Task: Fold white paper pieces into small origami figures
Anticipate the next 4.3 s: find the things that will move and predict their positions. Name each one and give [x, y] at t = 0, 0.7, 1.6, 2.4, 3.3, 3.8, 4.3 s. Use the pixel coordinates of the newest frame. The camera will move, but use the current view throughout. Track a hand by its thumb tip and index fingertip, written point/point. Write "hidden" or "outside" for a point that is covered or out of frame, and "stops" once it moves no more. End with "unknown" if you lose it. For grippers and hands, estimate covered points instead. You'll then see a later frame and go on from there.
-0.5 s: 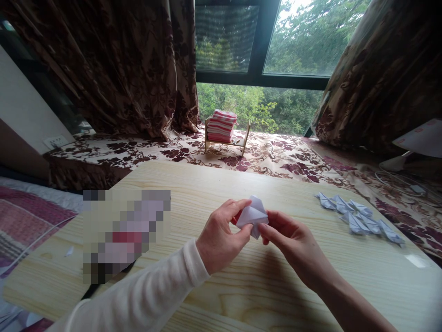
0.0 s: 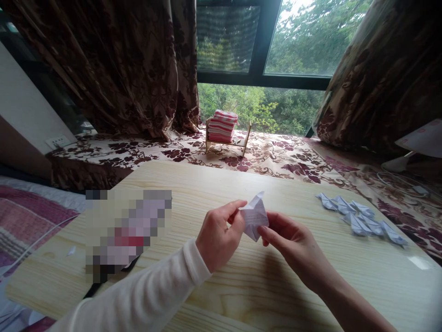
white folded origami paper: [254, 216] [252, 222] [247, 240] [248, 242] stops
left hand: [244, 211]/[252, 206] [250, 214]/[253, 222] [244, 227]/[240, 234] [241, 232]/[246, 234] [242, 235]/[243, 237] stops
right hand: [256, 226]/[251, 221] [259, 222]/[255, 224] [250, 233]/[249, 238] [252, 233]/[249, 241] [257, 242]/[250, 249] [261, 243]/[252, 250] [266, 246]/[256, 257]

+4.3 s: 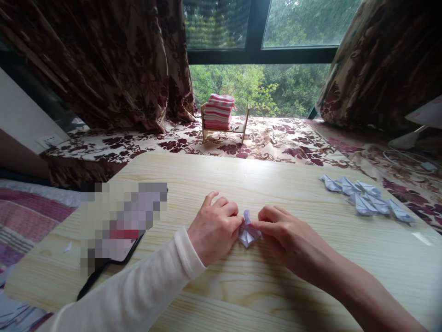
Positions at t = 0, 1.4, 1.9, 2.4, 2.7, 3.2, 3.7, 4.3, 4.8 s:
white folded origami paper: [248, 231] [245, 229] [246, 230] [246, 229] [247, 228] [249, 227] [248, 226] [247, 226] [244, 222]
left hand: [242, 223]/[240, 228] [236, 225]/[243, 225] [237, 227]/[242, 228] [235, 234]/[244, 231] [249, 252]/[255, 233] [254, 257]/[256, 229] [254, 258]/[254, 231] [257, 258]/[254, 228] [256, 257]/[255, 226]
right hand: [265, 232]/[254, 244] [266, 234]/[250, 241] [265, 233]/[248, 239] [266, 233]/[246, 236] [266, 233]/[246, 237] [266, 222]/[245, 219] [252, 220]/[249, 219] [250, 216]/[246, 221] [250, 219]/[246, 223]

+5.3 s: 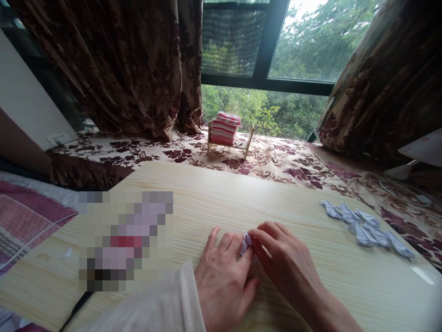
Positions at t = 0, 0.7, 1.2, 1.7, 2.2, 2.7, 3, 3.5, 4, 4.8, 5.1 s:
white folded origami paper: [247, 244] [248, 247] [255, 252] [254, 247] [253, 245] [248, 246] [251, 249] [248, 245] [247, 250] [256, 244] [256, 243]
left hand: [260, 279]/[260, 249] [262, 279]/[257, 248] [263, 279]/[257, 248] [265, 279]/[260, 246] [265, 280]/[260, 246] [236, 235]/[239, 241] [248, 234]/[238, 238] [243, 238]/[239, 237] [239, 245]/[237, 243] [251, 246]/[250, 247] [250, 240]/[252, 241]
right hand: [253, 241]/[250, 244] [257, 245]/[250, 247] [260, 246]/[253, 251] [268, 247]/[261, 252] [271, 250]/[256, 253] [268, 249]/[260, 259] [267, 249]/[258, 257] [257, 240]/[253, 236] [257, 245]/[253, 241] [262, 239]/[261, 238] [263, 240]/[261, 238]

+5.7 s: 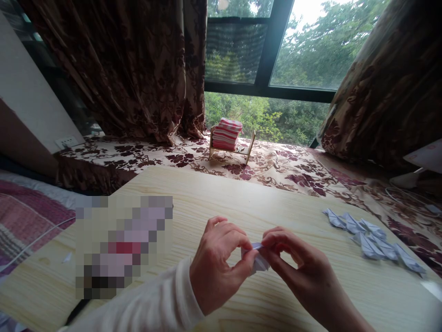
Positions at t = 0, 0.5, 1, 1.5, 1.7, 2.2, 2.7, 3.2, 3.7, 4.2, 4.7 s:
white folded origami paper: [258, 256] [261, 256] [254, 253] [253, 248] [254, 242] [251, 244] [247, 258] [250, 255] [255, 245] [264, 255] [261, 259]
left hand: [251, 248]/[253, 255] [254, 251]/[258, 259] [253, 249]/[261, 251] [249, 237]/[257, 246] [247, 230]/[253, 238] [250, 230]/[252, 236] [252, 234]/[248, 244] [256, 235]/[252, 244] [253, 233]/[256, 241] [257, 243]/[259, 254] [258, 239]/[261, 255]
right hand: [263, 250]/[263, 252] [263, 252]/[261, 254] [264, 253]/[261, 255] [260, 239]/[257, 243] [262, 231]/[258, 239] [260, 236]/[256, 246] [255, 242]/[257, 261] [256, 242]/[259, 258] [263, 237]/[263, 252] stops

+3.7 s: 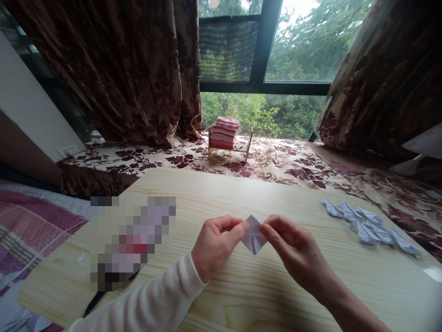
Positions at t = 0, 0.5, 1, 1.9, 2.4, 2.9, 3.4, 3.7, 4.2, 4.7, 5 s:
white folded origami paper: [253, 235] [262, 244] [259, 248] [260, 249] [261, 253] [270, 235] [258, 212] [249, 215] [248, 220] [247, 223] [247, 225]
left hand: [251, 224]/[255, 232] [255, 234]/[258, 243] [256, 230]/[259, 244] [260, 237]/[256, 252] [259, 235]/[265, 249] [257, 218]/[258, 227] [256, 205]/[257, 214] [251, 209]/[255, 215] [252, 213]/[254, 222] [251, 215]/[254, 226] [256, 218]/[261, 227]
right hand: [260, 227]/[261, 241] [260, 228]/[261, 240] [259, 228]/[260, 240] [258, 230]/[261, 249] [258, 230]/[260, 245] [274, 217]/[270, 225] [261, 201]/[258, 211] [267, 206]/[259, 214] [266, 225]/[259, 215] [262, 228]/[256, 218] [263, 231]/[255, 225]

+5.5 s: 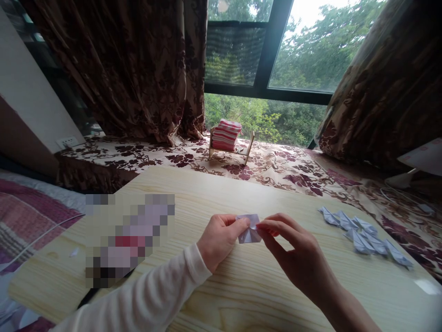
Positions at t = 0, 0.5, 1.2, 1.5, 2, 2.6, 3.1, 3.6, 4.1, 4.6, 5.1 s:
white folded origami paper: [249, 229] [252, 232] [252, 233] [252, 233] [252, 232] [250, 228] [252, 232] [253, 234] [256, 241] stops
left hand: [256, 220]/[260, 232] [261, 224]/[264, 232] [268, 232]/[265, 235] [262, 234]/[262, 237] [260, 233]/[261, 237] [257, 229]/[260, 236] [262, 234]/[260, 243] [264, 237]/[264, 244] [266, 244]/[267, 253] [266, 245]/[264, 252] [262, 243]/[262, 251]
right hand: [262, 231]/[255, 230] [262, 228]/[261, 235] [261, 228]/[261, 233] [261, 225]/[260, 231] [259, 227]/[258, 233] [261, 224]/[259, 231] [261, 228]/[260, 226] [261, 230]/[256, 224] [264, 235]/[261, 233] [268, 235]/[262, 239] [269, 237]/[260, 238]

